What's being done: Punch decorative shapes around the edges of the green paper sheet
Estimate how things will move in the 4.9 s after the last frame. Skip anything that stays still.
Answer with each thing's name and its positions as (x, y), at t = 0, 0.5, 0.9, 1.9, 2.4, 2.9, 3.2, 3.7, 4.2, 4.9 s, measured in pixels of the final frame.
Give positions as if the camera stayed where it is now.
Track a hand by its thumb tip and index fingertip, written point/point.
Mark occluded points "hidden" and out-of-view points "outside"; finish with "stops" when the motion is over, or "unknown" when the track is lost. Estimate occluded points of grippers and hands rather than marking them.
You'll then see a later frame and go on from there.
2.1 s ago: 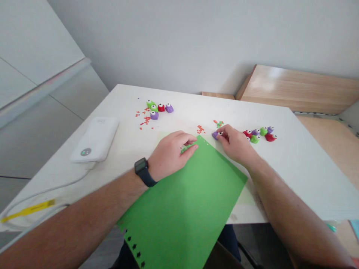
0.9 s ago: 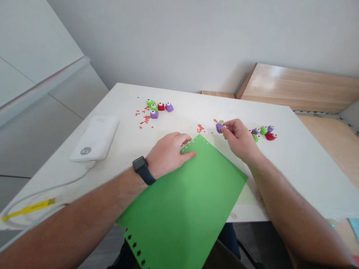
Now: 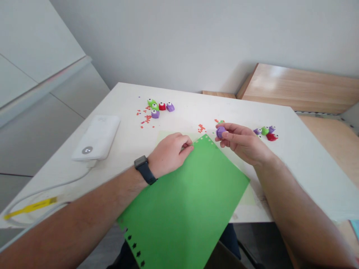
purple craft punch: (221, 132) (218, 136) (219, 138) (218, 139) stops
right hand: (222, 134)/(219, 128) (217, 143)/(217, 133) (216, 145)/(217, 134) (214, 147)/(216, 136) (213, 145)/(213, 137) (213, 145)/(210, 140) (214, 144)/(209, 139) (212, 147)/(210, 140) (211, 147)/(212, 143) (211, 146)/(213, 144)

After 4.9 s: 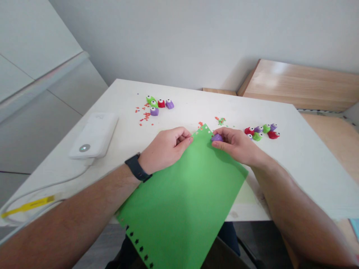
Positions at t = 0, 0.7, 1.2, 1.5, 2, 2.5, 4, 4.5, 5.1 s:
purple craft punch: (217, 138) (216, 140) (216, 139) (216, 139) (217, 138) (216, 141) (225, 126) (229, 125) (228, 124)
right hand: (211, 144)/(213, 142) (211, 145)/(212, 142) (211, 143)/(212, 140) (211, 144)/(211, 138) (215, 145)/(212, 140) (214, 146)/(212, 143) (225, 124)/(226, 120) (233, 118)/(225, 124) (231, 120)/(225, 123)

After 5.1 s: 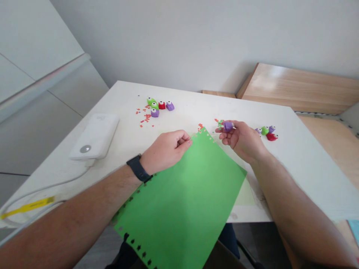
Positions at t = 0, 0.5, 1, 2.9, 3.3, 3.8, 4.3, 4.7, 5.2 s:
purple craft punch: (228, 126) (228, 131) (229, 133) (258, 143) (261, 152) (262, 144) stops
right hand: (230, 122)/(225, 125) (222, 135)/(224, 130) (222, 137)/(226, 132) (253, 147)/(257, 138) (259, 154)/(262, 150) (262, 148)/(265, 143) (243, 130)/(247, 123) (175, 112)/(181, 104) (171, 105)/(174, 103)

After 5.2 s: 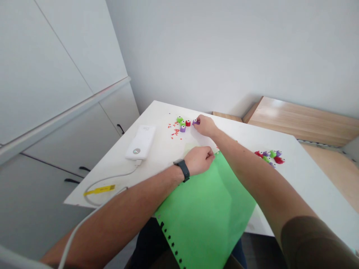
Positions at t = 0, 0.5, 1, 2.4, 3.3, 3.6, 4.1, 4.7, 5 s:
green paper sheet: (205, 209) (206, 206) (205, 201) (208, 200) stops
purple craft punch: (196, 123) (242, 136) (245, 152) (240, 154) (238, 156) stops
right hand: (195, 123)/(197, 122) (243, 140)/(242, 133) (248, 147)/(242, 148) (241, 156)/(234, 151) (238, 160)/(232, 153) (238, 160)/(232, 154) (237, 160)/(232, 156) (235, 160)/(231, 157) (234, 161)/(232, 158)

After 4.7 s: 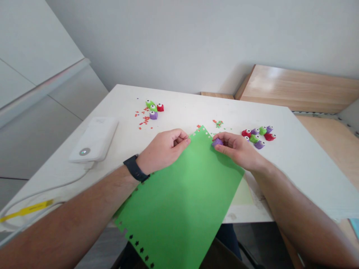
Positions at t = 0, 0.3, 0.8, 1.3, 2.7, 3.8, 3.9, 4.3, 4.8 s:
purple craft punch: (217, 143) (217, 143) (217, 140) (220, 138) (226, 128) (226, 128) (224, 129) (226, 128) (230, 128)
right hand: (214, 147)/(212, 142) (213, 147)/(212, 143) (214, 146)/(212, 140) (218, 141)/(215, 135) (223, 127)/(223, 126) (222, 129)/(222, 128) (223, 128)/(222, 129) (229, 127)/(223, 126) (234, 127)/(228, 126)

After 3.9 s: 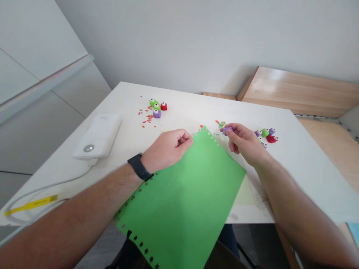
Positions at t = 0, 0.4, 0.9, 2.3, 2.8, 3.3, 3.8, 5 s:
green paper sheet: (182, 200) (183, 199) (184, 199) (185, 200) (184, 202) (184, 204) (182, 203) (181, 192)
purple craft punch: (157, 114) (157, 114) (157, 114) (157, 114) (157, 114) (167, 118) (177, 115) (225, 133)
right hand: (227, 129)/(225, 130) (232, 128)/(227, 127) (239, 128)/(231, 127) (222, 135)/(226, 127) (158, 118)/(156, 111) (170, 120)/(167, 116) (177, 115)/(178, 113) (228, 135)/(223, 128)

